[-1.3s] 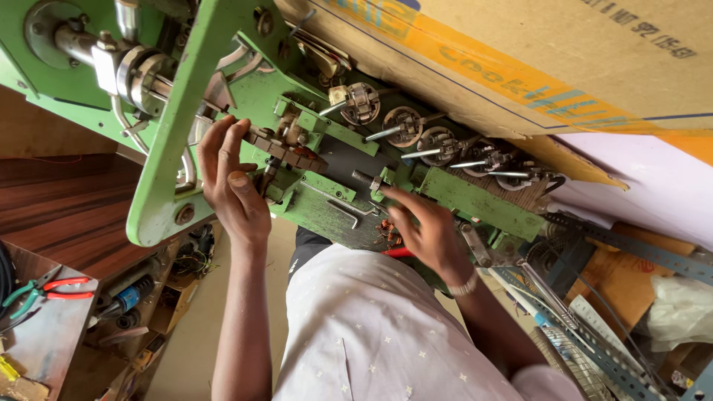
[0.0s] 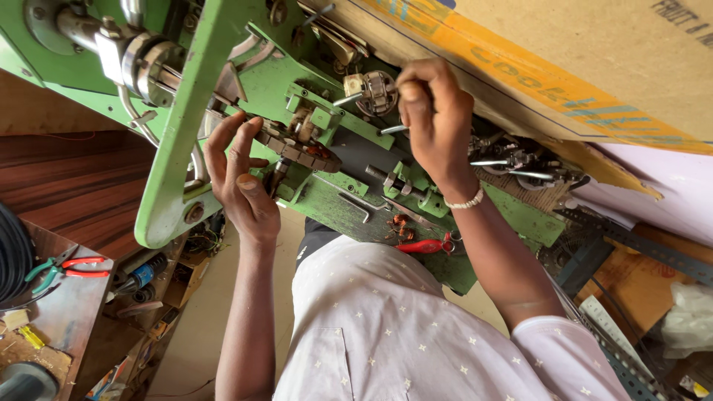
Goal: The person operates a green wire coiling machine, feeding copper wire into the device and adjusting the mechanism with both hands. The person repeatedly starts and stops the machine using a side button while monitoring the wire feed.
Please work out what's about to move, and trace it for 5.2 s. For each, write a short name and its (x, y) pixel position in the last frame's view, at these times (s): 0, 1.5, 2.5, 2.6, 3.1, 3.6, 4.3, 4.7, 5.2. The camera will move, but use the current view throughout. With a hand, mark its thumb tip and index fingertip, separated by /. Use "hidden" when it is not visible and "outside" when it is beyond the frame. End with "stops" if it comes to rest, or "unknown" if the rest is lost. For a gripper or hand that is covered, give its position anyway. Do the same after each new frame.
round slotted stator with copper coils: (296, 149) (294, 159) (296, 151) (298, 147) (293, 150) (291, 158) (278, 148) (278, 148) (293, 148)
thin copper wire: (397, 91) (363, 92) hidden hidden hidden (292, 129) (327, 164) hidden hidden
left hand: (243, 181)/(251, 121) (239, 194)/(249, 128) (225, 184)/(236, 134) (222, 184)/(232, 130) (219, 193)/(250, 152) (234, 194)/(262, 172) (183, 270)/(205, 264) (194, 293)/(219, 280) (164, 284)/(194, 272)
right hand: (406, 83)/(400, 83) (379, 59)/(369, 63) (371, 159)/(358, 149) (377, 154)/(361, 146) (345, 148)/(339, 121) (289, 99)/(294, 94) (333, 179)/(338, 151) (339, 183)/(318, 161) (341, 179)/(317, 168)

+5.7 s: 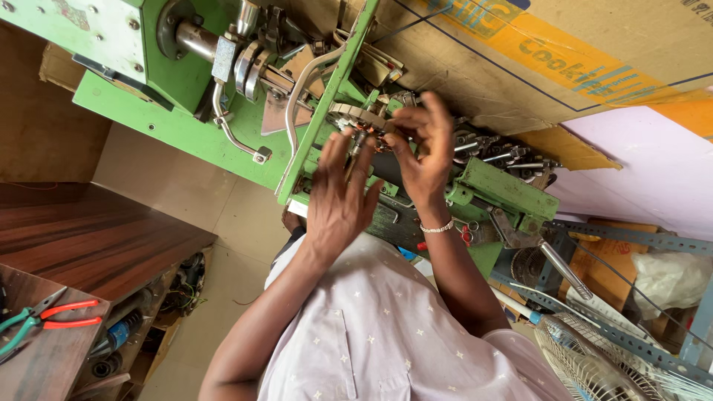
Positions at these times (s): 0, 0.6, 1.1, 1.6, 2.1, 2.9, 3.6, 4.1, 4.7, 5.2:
round slotted stator with copper coils: (364, 123) (368, 119) (375, 121) (367, 119) (366, 121) (372, 125) (338, 136) (367, 128) stops
left hand: (380, 182)/(368, 142) (387, 157)/(357, 123) (373, 144)/(363, 130) (351, 145)/(328, 121) (360, 132)/(339, 106) (361, 228)/(361, 246) (286, 149)/(287, 139) (363, 149)/(358, 123) (366, 148)/(347, 111) (364, 146)/(353, 119)
right hand: (389, 135)/(434, 95) (392, 133)/(402, 107) (397, 132)/(406, 109) (396, 132)/(397, 119) (384, 130)/(392, 110) (359, 134)/(377, 92) (373, 147)/(372, 117) (367, 130)/(366, 109) (364, 119)/(363, 105) (349, 125)/(349, 104)

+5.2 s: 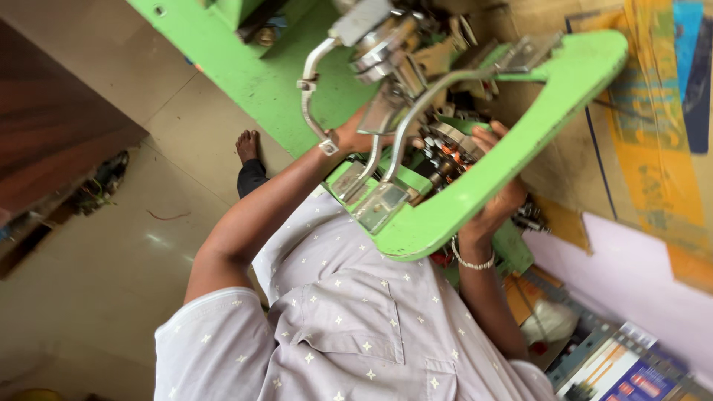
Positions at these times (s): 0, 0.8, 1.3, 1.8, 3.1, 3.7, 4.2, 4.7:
round slotted stator with copper coils: (452, 148) (455, 148) (453, 142) (471, 156) (433, 115) stops
left hand: (413, 142)/(410, 103) (417, 127)/(415, 125) (405, 128)/(409, 101) (388, 88)/(388, 80) (323, 127)/(339, 125) (363, 139)/(368, 126) (369, 141)/(371, 133) (391, 155)/(401, 146)
right hand: (472, 162)/(479, 134) (483, 159)/(484, 128) (473, 162)/(471, 139) (491, 158)/(498, 130) (456, 331)/(438, 322) (504, 311)/(494, 305) (430, 181)/(430, 160) (412, 171)/(434, 158)

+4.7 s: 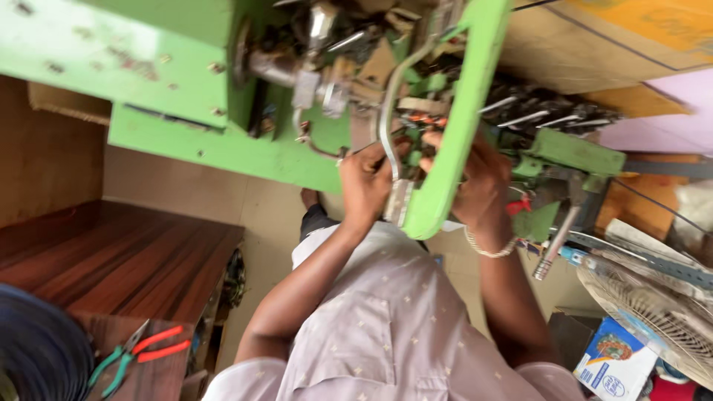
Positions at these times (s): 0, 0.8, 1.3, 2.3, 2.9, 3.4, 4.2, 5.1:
round slotted stator with copper coils: (423, 111) (423, 111) (423, 111) (423, 111) (423, 111) (423, 111) (408, 113) (403, 105)
curved metal winding arm: (304, 136) (304, 136) (304, 136) (295, 101) (281, 146) stops
left hand: (401, 150)/(404, 137) (385, 148)/(388, 132) (254, 161)/(281, 160) (298, 113)/(289, 89) (284, 185)/(291, 188) (285, 82)/(282, 67) (410, 159)/(417, 130) (372, 171)/(395, 134)
right hand: (422, 155)/(431, 135) (395, 142)/(398, 136) (547, 139)/(542, 140) (411, 193)/(418, 186) (485, 182)/(480, 176) (454, 196)/(455, 194) (540, 154)/(531, 157) (464, 19)/(456, 12)

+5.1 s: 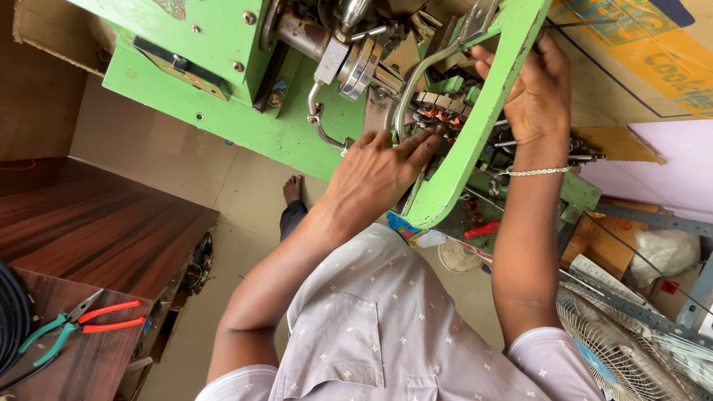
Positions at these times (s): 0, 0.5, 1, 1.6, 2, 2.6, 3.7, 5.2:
round slotted stator with copper coils: (442, 108) (457, 127) (457, 127) (457, 127) (457, 127) (457, 127) (437, 117) (451, 114)
thin copper wire: hidden hidden hidden (561, 81) hidden hidden (507, 77) (521, 71)
left hand: (401, 163)/(433, 132) (433, 120)/(442, 84) (412, 114)/(443, 87) (453, 109)/(426, 72) (465, 67)/(454, 63) (483, 58)/(474, 61) (472, 205)/(469, 165) (471, 171)/(470, 134)
right hand: (518, 41)/(511, 34) (520, 56)/(508, 49) (576, 67)/(552, 58) (603, 61)/(576, 65) (565, 69)/(541, 62) (442, 94)/(432, 82) (485, 90)/(474, 93) (496, 88)/(477, 89)

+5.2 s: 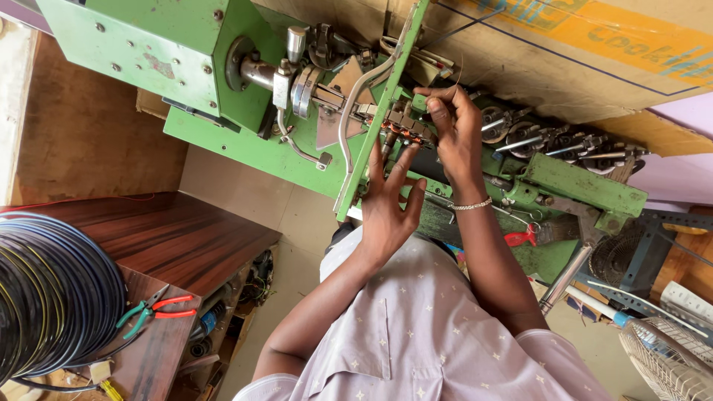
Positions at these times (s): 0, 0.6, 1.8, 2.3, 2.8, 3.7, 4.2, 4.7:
round slotted stator with copper coils: (401, 125) (402, 124) (385, 124) (388, 123) (377, 122) (377, 122) (381, 123) (394, 120)
left hand: (423, 178)/(413, 140) (379, 270)/(387, 265) (351, 142)/(349, 128) (357, 136)/(355, 122) (308, 122)/(302, 113) (324, 132)/(314, 122) (345, 141)/(342, 130) (360, 140)/(358, 133)
right hand: (431, 95)/(426, 100) (425, 86)/(426, 93) (392, 98)/(398, 96) (396, 98)/(404, 96) (411, 99)/(416, 98) (397, 88)/(406, 91) (377, 98)/(387, 95) (390, 95)/(398, 94)

